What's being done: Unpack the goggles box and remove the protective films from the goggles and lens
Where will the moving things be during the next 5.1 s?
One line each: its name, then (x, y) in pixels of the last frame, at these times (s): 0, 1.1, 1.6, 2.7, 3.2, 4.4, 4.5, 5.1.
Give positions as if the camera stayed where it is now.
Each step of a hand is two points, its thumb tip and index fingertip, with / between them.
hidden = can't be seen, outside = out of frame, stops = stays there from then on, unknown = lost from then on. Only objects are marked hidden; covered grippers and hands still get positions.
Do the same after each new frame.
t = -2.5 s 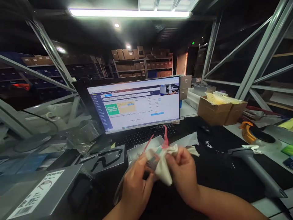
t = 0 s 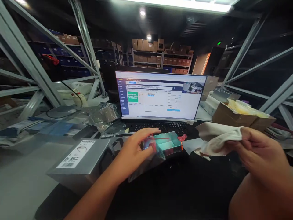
pink-framed mirrored goggles: (164, 144) (159, 147) (159, 151) (173, 165) (172, 166) (169, 152) (170, 152) (172, 150)
white cleaning cloth: hidden (169, 174) (168, 177) (190, 170) (192, 172) (205, 143) (205, 145) (210, 141)
left hand: (154, 143)/(161, 131) (162, 157)/(169, 154) (162, 158)/(170, 155) (167, 160)/(172, 155) (163, 160)/(172, 154) (152, 147)/(158, 138) (153, 148)/(159, 138) (153, 145)/(158, 136)

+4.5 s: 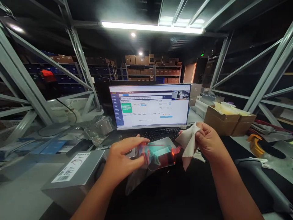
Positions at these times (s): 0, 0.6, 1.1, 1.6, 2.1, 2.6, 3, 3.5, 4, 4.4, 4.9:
pink-framed mirrored goggles: (159, 154) (161, 152) (157, 140) (162, 142) (162, 143) (165, 143) (163, 147) (165, 156) (159, 157) (160, 160) (158, 163)
white cleaning cloth: (189, 144) (192, 139) (169, 148) (161, 154) (158, 159) (160, 157) (172, 149) (180, 138) (170, 164) (164, 172) (165, 172)
left hand: (144, 152)/(149, 142) (144, 149)/(148, 140) (146, 144)/(145, 135) (158, 152)/(155, 142) (156, 156)/(155, 141) (157, 156)/(158, 142) (155, 154)/(161, 141) (156, 158)/(165, 146) (152, 156)/(158, 147) (154, 158)/(159, 150) (151, 155)/(155, 148)
right hand: (193, 132)/(202, 136) (198, 130)/(209, 139) (177, 133)/(178, 144) (160, 146)/(174, 157) (157, 152)/(174, 163) (159, 148)/(174, 164) (172, 141)/(188, 143) (189, 138)/(188, 121) (176, 176)/(167, 166) (162, 171)/(171, 169) (165, 171)/(178, 171)

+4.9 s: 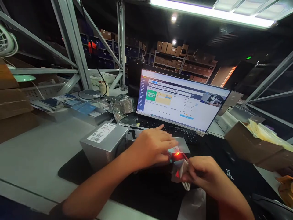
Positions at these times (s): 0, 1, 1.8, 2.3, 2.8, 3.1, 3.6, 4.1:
pink-framed mirrored goggles: (177, 161) (187, 136) (186, 143) (186, 142) (192, 145) (192, 160) (191, 165) (179, 153)
white cleaning cloth: (181, 173) (185, 151) (185, 154) (185, 153) (210, 152) (246, 148) (206, 155) (182, 158)
left hand: (172, 151)/(178, 146) (182, 155)/(182, 146) (180, 153)/(178, 155) (180, 155)/(180, 155) (179, 150)/(183, 151) (175, 158)/(184, 161) (181, 163)/(183, 163) (178, 163)/(172, 163)
right hand: (181, 172)/(197, 179) (177, 157)/(193, 168) (185, 154)/(197, 169) (185, 153)/(195, 171) (212, 150)/(224, 157) (247, 152)/(275, 175) (207, 158)/(226, 164) (180, 167)/(196, 166)

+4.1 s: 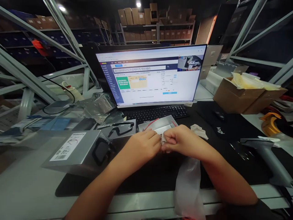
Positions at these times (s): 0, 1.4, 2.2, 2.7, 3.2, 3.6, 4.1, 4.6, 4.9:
pink-framed mirrored goggles: (160, 136) (177, 149) (155, 126) (159, 126) (160, 129) (164, 130) (167, 137) (160, 127) (162, 126)
white cleaning cloth: (164, 139) (194, 139) (191, 119) (164, 141) (163, 145) (173, 137) (181, 122) (204, 111) (204, 112)
left hand: (161, 146)/(157, 147) (169, 155)/(169, 148) (150, 133)/(151, 134) (160, 145)/(157, 140) (159, 147)/(156, 143) (165, 149)/(162, 144) (164, 146)/(165, 143) (153, 138)/(153, 143) (156, 143)/(153, 142)
right hand: (164, 148)/(177, 143) (188, 148)/(203, 133) (197, 115)/(205, 121) (157, 141)/(177, 150) (152, 145)/(175, 152) (166, 135)/(179, 139) (179, 118)/(179, 119) (200, 110)/(215, 112) (201, 112)/(211, 114)

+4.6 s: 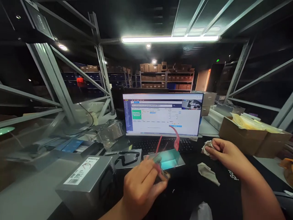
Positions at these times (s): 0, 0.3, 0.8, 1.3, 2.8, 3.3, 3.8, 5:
pink-framed mirrored goggles: (168, 160) (170, 159) (163, 158) (162, 159) (152, 140) (153, 149) (177, 144) (161, 157)
white cleaning cloth: (208, 149) (208, 150) (175, 167) (186, 154) (200, 157) stops
left hand: (161, 171)/(161, 175) (164, 176)/(162, 174) (163, 169)/(159, 174) (160, 165)/(155, 165) (158, 158)/(151, 152) (154, 153)/(152, 149) (162, 163)/(154, 153) (155, 147)/(152, 151)
right hand: (204, 147)/(219, 151) (207, 149)/(217, 152) (174, 164)/(186, 173) (180, 149)/(188, 143) (191, 154)/(186, 141) (160, 169)/(166, 171) (190, 145)/(186, 150) (178, 157)/(175, 156)

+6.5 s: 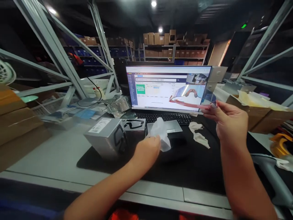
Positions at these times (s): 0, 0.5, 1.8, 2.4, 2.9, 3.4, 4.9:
pink-framed mirrored goggles: (190, 97) (192, 160) (162, 153) (153, 154) (149, 156) (155, 164) (173, 157)
translucent white protective sleeve: (160, 134) (164, 135) (141, 141) (140, 149) (136, 155) (155, 166) (173, 157)
left hand: (158, 142)/(158, 143) (163, 144)/(163, 150) (152, 157)/(148, 161) (146, 163)/(147, 172) (139, 163)/(133, 176) (154, 160)/(144, 171) (146, 156)/(151, 142)
right hand: (211, 104)/(211, 101) (208, 179)/(212, 174) (171, 167)/(172, 166) (164, 162)/(161, 159) (163, 156)/(160, 159) (160, 163)/(156, 163) (185, 164)/(182, 159)

